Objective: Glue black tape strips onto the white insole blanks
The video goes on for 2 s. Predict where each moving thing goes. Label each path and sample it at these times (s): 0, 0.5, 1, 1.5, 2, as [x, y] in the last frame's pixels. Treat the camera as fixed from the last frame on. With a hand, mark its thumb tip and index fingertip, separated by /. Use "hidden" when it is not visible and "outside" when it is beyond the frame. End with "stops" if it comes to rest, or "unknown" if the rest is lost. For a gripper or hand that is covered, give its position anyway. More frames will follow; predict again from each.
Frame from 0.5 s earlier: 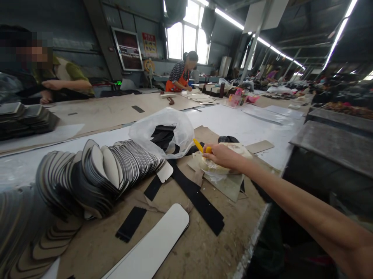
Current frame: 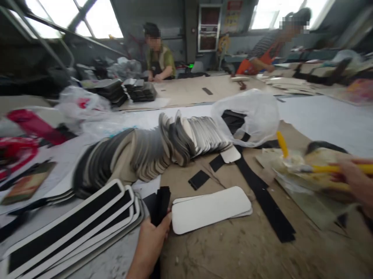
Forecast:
yellow glue brush: [279, 166] [246, 188] [208, 214] [227, 207] [255, 201]
bundle of black tape strips: [159, 208] [149, 223] [160, 236] [160, 231] [159, 225]
left hand: [173, 211]/[166, 218] [161, 213]/[153, 230] [174, 226]/[168, 243] stops

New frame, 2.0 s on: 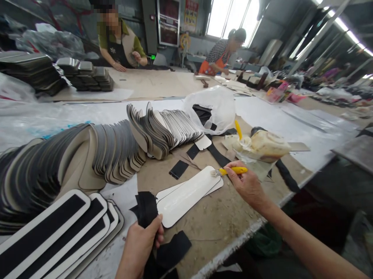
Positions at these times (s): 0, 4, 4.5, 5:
bundle of black tape strips: [148, 219] hidden hidden [141, 254]

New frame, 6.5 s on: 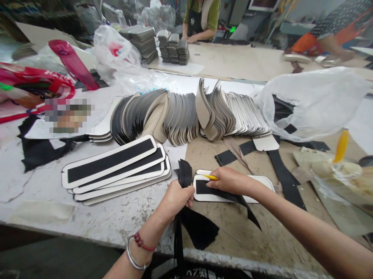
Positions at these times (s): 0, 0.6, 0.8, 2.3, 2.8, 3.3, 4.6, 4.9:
white insole blank: [231, 189] [231, 189] [231, 189] hidden hidden [218, 185] [223, 185] [235, 185]
yellow glue brush: [214, 178] [213, 178] [215, 179] hidden hidden [307, 180] [312, 197] [315, 208]
bundle of black tape strips: [185, 188] [188, 187] [188, 188] hidden hidden [157, 189] [165, 196] [166, 198]
black tape strip: [230, 195] [228, 195] [228, 197] hidden hidden [209, 178] [217, 180] [231, 180]
left hand: [193, 191]/[194, 197] [198, 186]/[195, 195] [199, 186]/[195, 196] unknown

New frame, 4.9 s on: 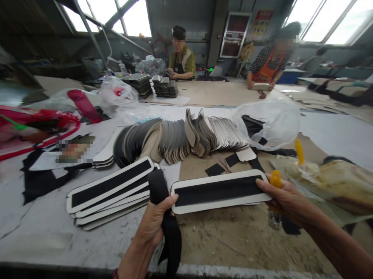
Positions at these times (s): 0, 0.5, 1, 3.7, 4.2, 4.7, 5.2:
white insole blank: [221, 191] [214, 188] [200, 189] [118, 181] stops
yellow glue brush: [275, 197] [265, 195] [247, 193] hidden hidden hidden [216, 189]
bundle of black tape strips: [163, 205] [159, 209] [146, 208] hidden hidden hidden [180, 197]
black tape strip: [221, 191] [214, 188] [199, 188] [118, 181] stops
left hand: [178, 196]/[171, 196] [172, 189]/[169, 195] [159, 191]/[157, 191] unknown
right hand: [255, 181]/[260, 188] [245, 180]/[256, 188] [235, 177]/[244, 188] unknown

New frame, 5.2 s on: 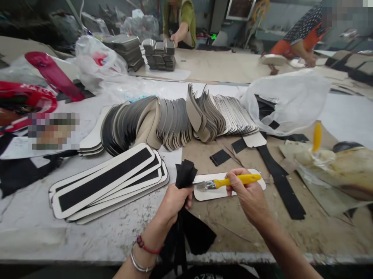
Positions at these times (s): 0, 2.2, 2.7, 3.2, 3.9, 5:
yellow glue brush: [228, 182] [341, 171] [237, 184] [285, 184] [277, 189] [283, 188]
left hand: [196, 188]/[191, 198] [198, 180]/[191, 191] [199, 184]/[192, 196] stops
right hand: [231, 173]/[230, 179] outside [244, 177]/[239, 181] [287, 180]/[286, 182] [275, 187]/[272, 187] [284, 185]/[281, 187]

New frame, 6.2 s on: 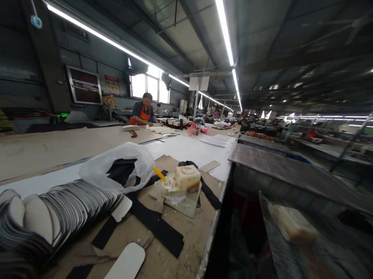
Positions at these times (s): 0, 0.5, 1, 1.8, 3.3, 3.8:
yellow glue brush: hidden outside outside outside [129, 256] [136, 249]

